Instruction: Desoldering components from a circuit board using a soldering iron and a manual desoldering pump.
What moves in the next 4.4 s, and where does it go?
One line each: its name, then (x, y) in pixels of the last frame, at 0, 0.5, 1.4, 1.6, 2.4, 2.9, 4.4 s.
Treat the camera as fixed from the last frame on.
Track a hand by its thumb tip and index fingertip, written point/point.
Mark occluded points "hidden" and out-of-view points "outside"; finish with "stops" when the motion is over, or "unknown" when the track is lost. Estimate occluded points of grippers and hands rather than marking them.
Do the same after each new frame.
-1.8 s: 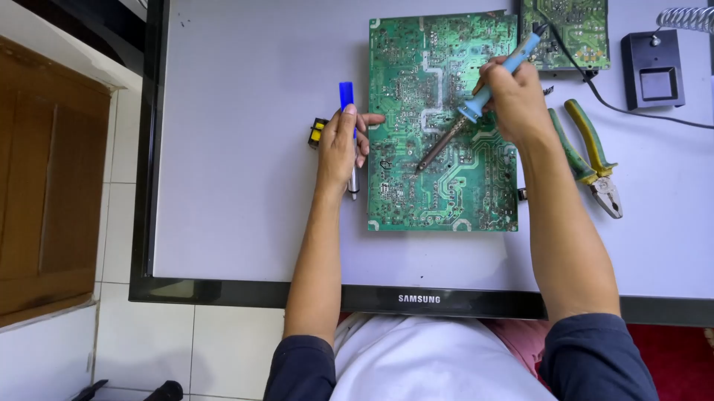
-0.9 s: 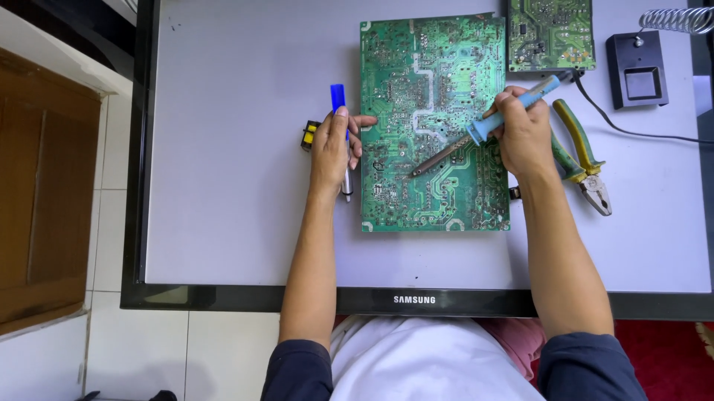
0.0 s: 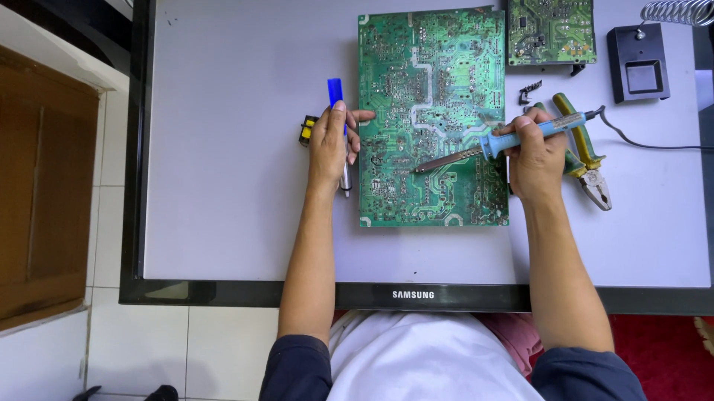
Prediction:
light blue soldering iron: (501, 144) (499, 178) (477, 190) (502, 183) (471, 226) (499, 195) (491, 194)
right hand: (520, 117)/(519, 131) (505, 175)/(513, 172) (477, 191)/(488, 192) (516, 175)/(516, 182) (469, 233)/(471, 233) (513, 185)/(515, 201) (495, 198)/(509, 205)

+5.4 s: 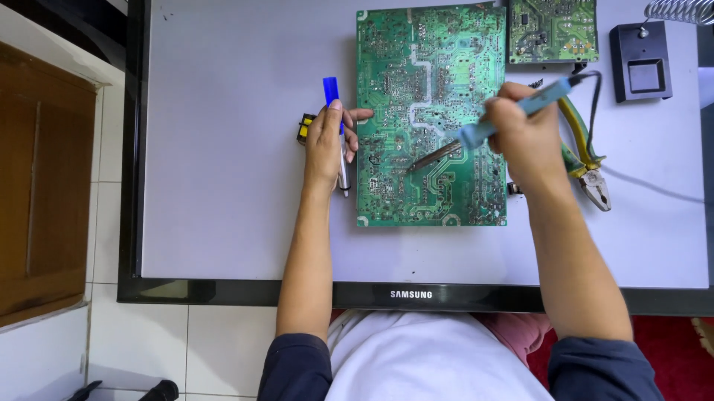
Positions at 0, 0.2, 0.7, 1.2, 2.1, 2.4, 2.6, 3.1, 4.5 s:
light blue soldering iron: (483, 130) (509, 139) (486, 122) (455, 139) (434, 153) (437, 149) (445, 149) (513, 158) (495, 169)
blue and silver desoldering pump: (338, 136) (339, 136) (340, 136) (338, 135) (320, 130) (325, 132) (341, 135) (379, 144) (321, 131)
left hand: (336, 101)/(349, 124) (336, 100)/(349, 124) (337, 100)/(350, 123) (336, 100)/(349, 124) (296, 119)/(325, 124) (299, 123)/(329, 124) (316, 125)/(346, 126) (366, 133)/(389, 138) (278, 126)/(332, 135)
right hand: (488, 104)/(495, 130) (527, 115)/(538, 133) (493, 90)/(504, 116) (448, 119)/(461, 143) (418, 145)/(436, 160) (423, 139)/(437, 158) (446, 129)/(455, 149) (535, 135)/(530, 164) (511, 146)/(512, 169)

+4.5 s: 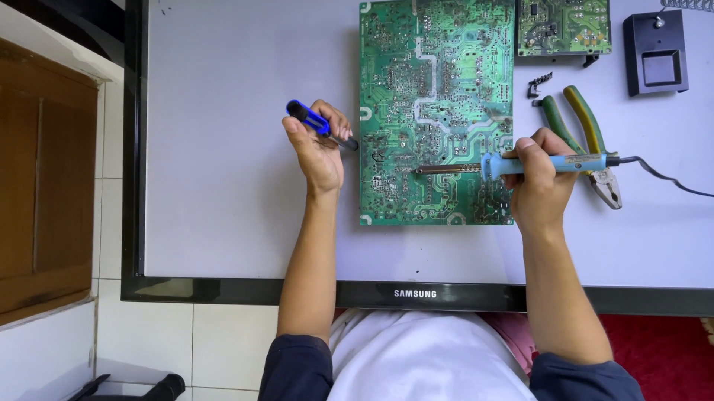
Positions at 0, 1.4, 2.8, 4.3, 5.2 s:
light blue soldering iron: (503, 166) (495, 167) (508, 176) (493, 155) (511, 147)
left hand: (279, 122)/(335, 132) (308, 104)/(333, 110) (303, 120)/(330, 125) (301, 114)/(334, 115) (307, 113)/(334, 120)
right hand: (520, 142)/(521, 166) (518, 146)/(517, 166) (535, 150)/(527, 175) (511, 123)/(505, 155) (535, 114)/(543, 148)

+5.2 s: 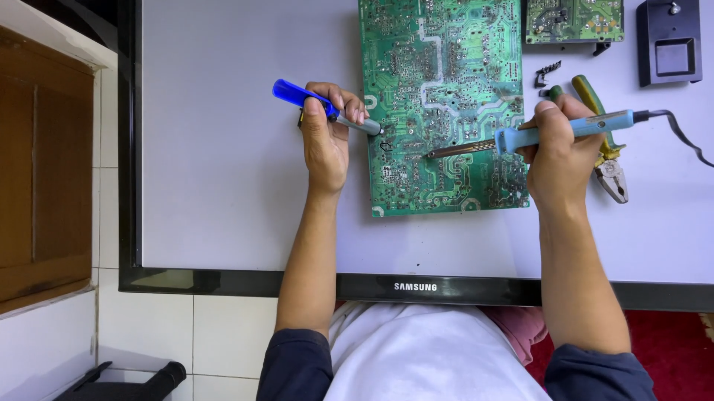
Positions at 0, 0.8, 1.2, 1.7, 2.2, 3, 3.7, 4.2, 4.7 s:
light blue soldering iron: (519, 138) (506, 134) (470, 163) (516, 148) (515, 147) (464, 116) (522, 133) (508, 160) (502, 163)
right hand: (544, 104)/(552, 139) (518, 94)/(515, 132) (469, 135)/(493, 167) (538, 115)/(518, 138) (539, 115)/(524, 143) (463, 83)/(499, 111) (544, 101)/(548, 124) (531, 133)/(522, 160) (521, 133)/(520, 168)

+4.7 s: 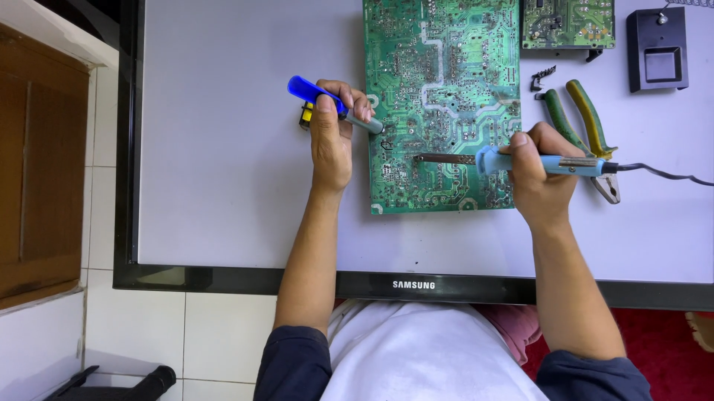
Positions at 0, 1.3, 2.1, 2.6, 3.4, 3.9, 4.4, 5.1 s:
light blue soldering iron: (500, 162) (463, 79) (452, 78) (489, 102) (495, 152) (499, 151) stops
right hand: (519, 132)/(517, 167) (467, 20)/(472, 64) (444, 26)/(453, 64) (509, 55)/(512, 60) (529, 121)/(507, 145) (535, 123)/(522, 133) (538, 123)/(520, 139) (538, 122)/(528, 137)

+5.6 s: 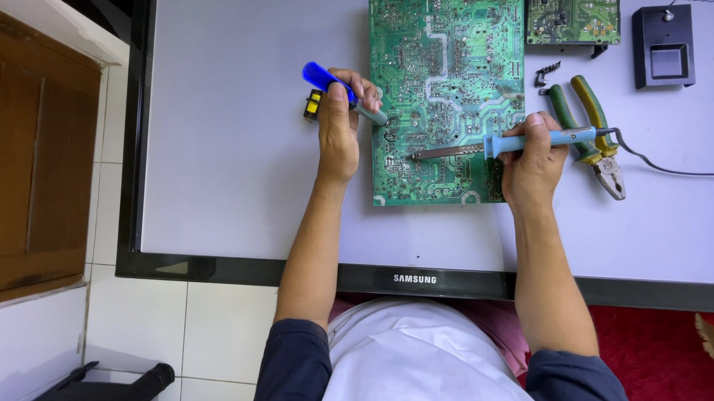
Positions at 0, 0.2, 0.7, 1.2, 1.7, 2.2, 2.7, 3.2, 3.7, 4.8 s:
light blue soldering iron: (503, 145) (503, 143) (504, 143) (503, 142) (499, 151) (493, 141) (501, 139) (513, 137) (521, 128) (522, 143)
blue and silver desoldering pump: (349, 98) (351, 98) (348, 97) (350, 98) (350, 97) (350, 99) (351, 134) (376, 134) (390, 130) (332, 125)
left hand: (337, 87)/(361, 96) (342, 89)/(366, 98) (336, 88)/(360, 98) (334, 88)/(364, 95) (336, 88)/(365, 95) (335, 90)/(362, 96) (329, 127)/(361, 133) (364, 128)/(390, 135) (408, 127)/(411, 130) (345, 101)/(337, 92)
right hand: (535, 116)/(521, 135) (536, 116)/(522, 133) (538, 112)/(525, 127) (534, 114)/(529, 130) (529, 121)/(510, 147) (524, 102)/(501, 137) (535, 104)/(516, 128) (552, 103)/(522, 128) (562, 94)/(531, 117) (575, 118)/(531, 137)

